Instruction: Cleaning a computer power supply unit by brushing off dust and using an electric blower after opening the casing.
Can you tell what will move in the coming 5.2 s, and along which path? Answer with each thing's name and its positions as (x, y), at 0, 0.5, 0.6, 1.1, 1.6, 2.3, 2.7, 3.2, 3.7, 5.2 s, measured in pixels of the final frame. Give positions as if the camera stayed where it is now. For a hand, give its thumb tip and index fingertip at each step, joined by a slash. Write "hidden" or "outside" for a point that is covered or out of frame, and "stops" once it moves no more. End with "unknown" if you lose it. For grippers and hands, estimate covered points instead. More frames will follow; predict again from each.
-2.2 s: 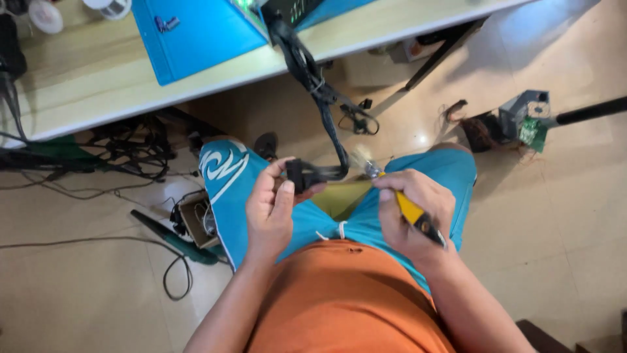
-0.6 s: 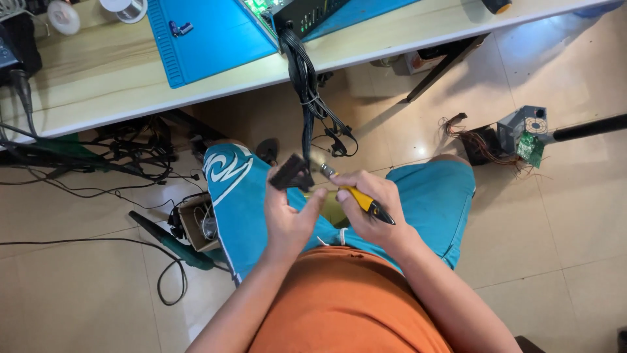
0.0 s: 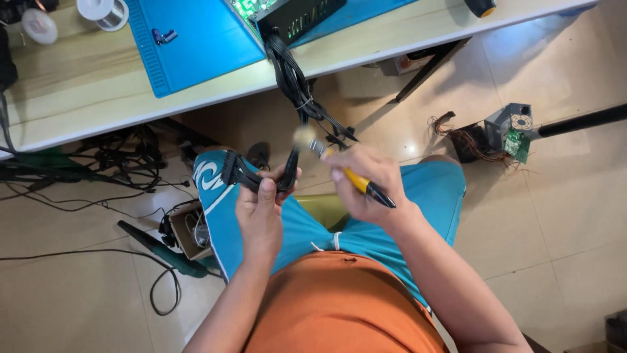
yellow-handled paintbrush: (348, 171) (356, 115) (354, 116) (346, 112) (325, 50) (323, 69) (338, 68) (342, 107) (364, 141) (321, 194)
black power supply cable bundle: (304, 106) (299, 103) (297, 105) (288, 97) (268, 103) (264, 112) (266, 110) (272, 108) (276, 108) (264, 118)
left hand: (269, 178)/(275, 174) (283, 174)/(322, 178) (305, 188)/(349, 185) (314, 130)/(276, 89) (280, 108)/(254, 73) (265, 117)/(258, 83) (262, 116)/(262, 80) (289, 110)/(286, 84) (291, 106)/(291, 84) (295, 183)/(297, 173)
right hand: (333, 165)/(323, 167) (349, 114)/(343, 101) (347, 117)/(340, 104) (341, 109)/(330, 101) (324, 55)/(305, 48) (317, 55)/(298, 62) (323, 52)/(304, 63) (341, 97)/(326, 104) (351, 142)/(339, 129) (315, 210)/(306, 196)

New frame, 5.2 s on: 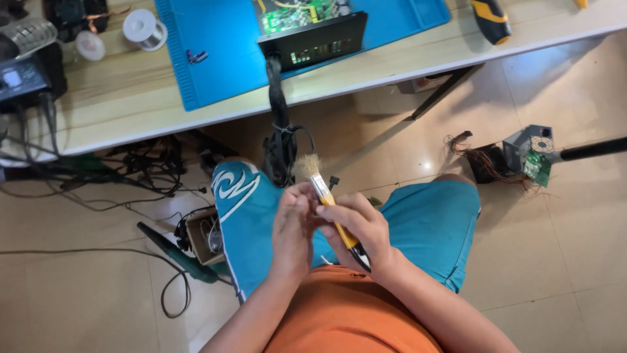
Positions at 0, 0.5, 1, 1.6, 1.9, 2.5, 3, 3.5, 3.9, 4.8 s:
yellow-handled paintbrush: (333, 211) (340, 140) (339, 156) (299, 189) (296, 195) (323, 162) (302, 207) (288, 223) (289, 234) (341, 144)
left hand: (308, 198)/(311, 188) (310, 221)/(304, 216) (220, 172)/(233, 194) (242, 195)/(249, 220) (243, 195)/(251, 221) (248, 209)/(250, 190) (232, 215)/(256, 185) (224, 218)/(250, 179) (226, 212)/(247, 177) (246, 197)/(262, 171)
right hand: (326, 225)/(319, 212) (349, 146)/(336, 128) (339, 141)/(325, 140) (292, 186)/(287, 175) (293, 194)/(285, 175) (315, 168)/(310, 152) (301, 210)/(294, 194) (278, 225)/(271, 215) (281, 231)/(276, 221) (340, 147)/(330, 133)

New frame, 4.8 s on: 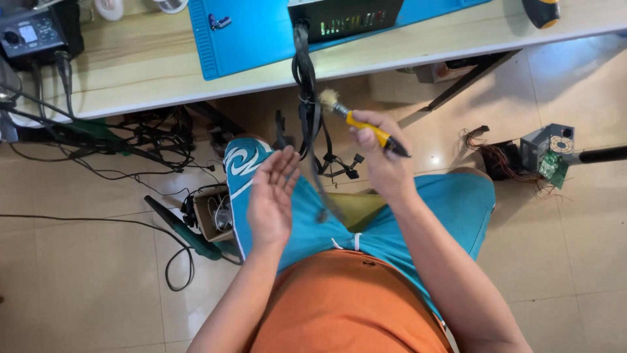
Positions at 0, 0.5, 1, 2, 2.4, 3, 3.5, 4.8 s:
yellow-handled paintbrush: (364, 126) (376, 155) (373, 157) (457, 187) (480, 182) (393, 183) (395, 183) (374, 179)
black power supply cable bundle: (310, 108) (317, 104) (328, 97) (364, 86) (353, 91) (323, 98) (312, 98) (314, 98)
left hand: (262, 175)/(278, 150) (312, 136)/(334, 129) (314, 131)/(345, 123) (352, 110)/(375, 123) (354, 128)/(352, 105) (332, 145)/(320, 131) (318, 155)/(313, 150) (295, 167)/(298, 149)
right hand: (364, 128)/(353, 114) (372, 150)/(365, 154) (371, 164)/(363, 157) (447, 181)/(435, 185) (478, 175)/(463, 172) (387, 179)/(382, 176) (392, 179)/(386, 176) (365, 175)/(357, 169)

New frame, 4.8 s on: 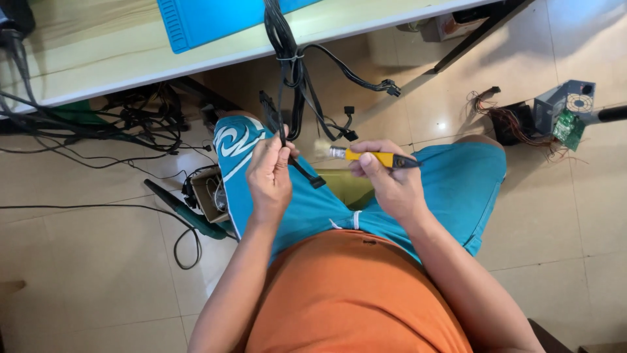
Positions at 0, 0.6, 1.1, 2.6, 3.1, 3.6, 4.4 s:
yellow-handled paintbrush: (368, 157) (379, 183) (440, 161) (476, 144) hidden hidden outside
black power supply cable bundle: (292, 69) (296, 70) (293, 70) (291, 66) (291, 84) stops
left hand: (283, 148)/(284, 127) (298, 149)/(307, 136) (331, 141)/(330, 120) (328, 107)/(344, 110) (303, 151)/(297, 134) (204, 223)/(204, 219) (233, 14)/outside
right hand: (358, 154)/(350, 146) (367, 173)/(363, 179) (430, 153)/(419, 152) (462, 139)/(453, 140) unknown

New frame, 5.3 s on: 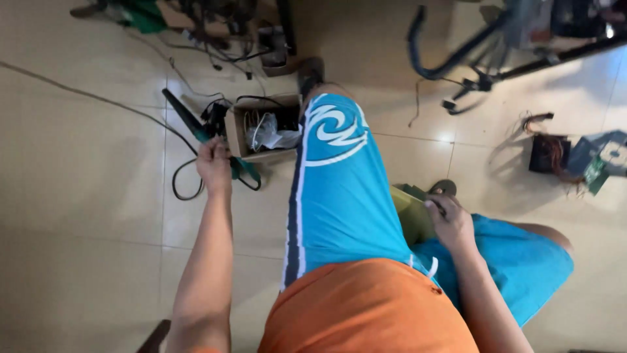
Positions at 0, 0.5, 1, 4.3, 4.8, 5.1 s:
black power supply cable bundle: (485, 44) (485, 44) (485, 44) (485, 44) (514, 52) (538, 94)
left hand: (219, 145)/(220, 138) (253, 164)/(239, 162) (241, 164)/(235, 158) outside outside outside
right hand: (428, 202)/(428, 197) (435, 213)/(429, 208) (450, 222)/(445, 216) unknown

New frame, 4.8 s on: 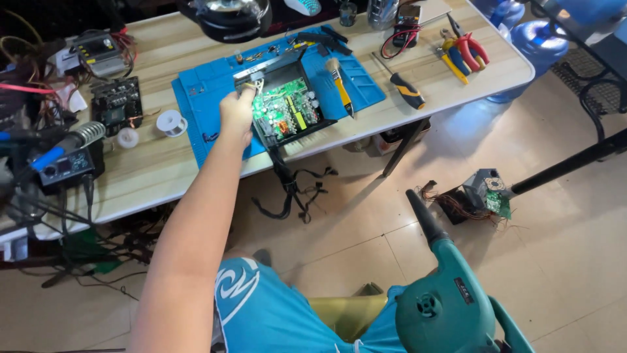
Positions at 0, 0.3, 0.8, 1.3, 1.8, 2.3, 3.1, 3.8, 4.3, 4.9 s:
open black power supply unit: (284, 103) (289, 147) (310, 209) (300, 194) (281, 196) (258, 197) (279, 208) (280, 216) (293, 222) (282, 224)
black power supply cable bundle: (291, 186) (277, 205) (293, 258) (336, 224) (324, 226) (306, 231) (309, 259) (242, 249) (241, 247) (297, 252)
teal electric blower: hidden hidden (452, 347) (403, 337) (406, 333) (430, 333) (433, 352) outside (430, 345) (426, 334)
left hand: (249, 88)/(245, 92) (251, 122)/(257, 125) (285, 197)/(291, 193) (275, 203)/(275, 201) (256, 206)/(252, 204) (239, 212)/(231, 210) (249, 217)/(239, 214) (259, 220)/(261, 211) (270, 224)/(273, 214) (257, 228)/(259, 214)

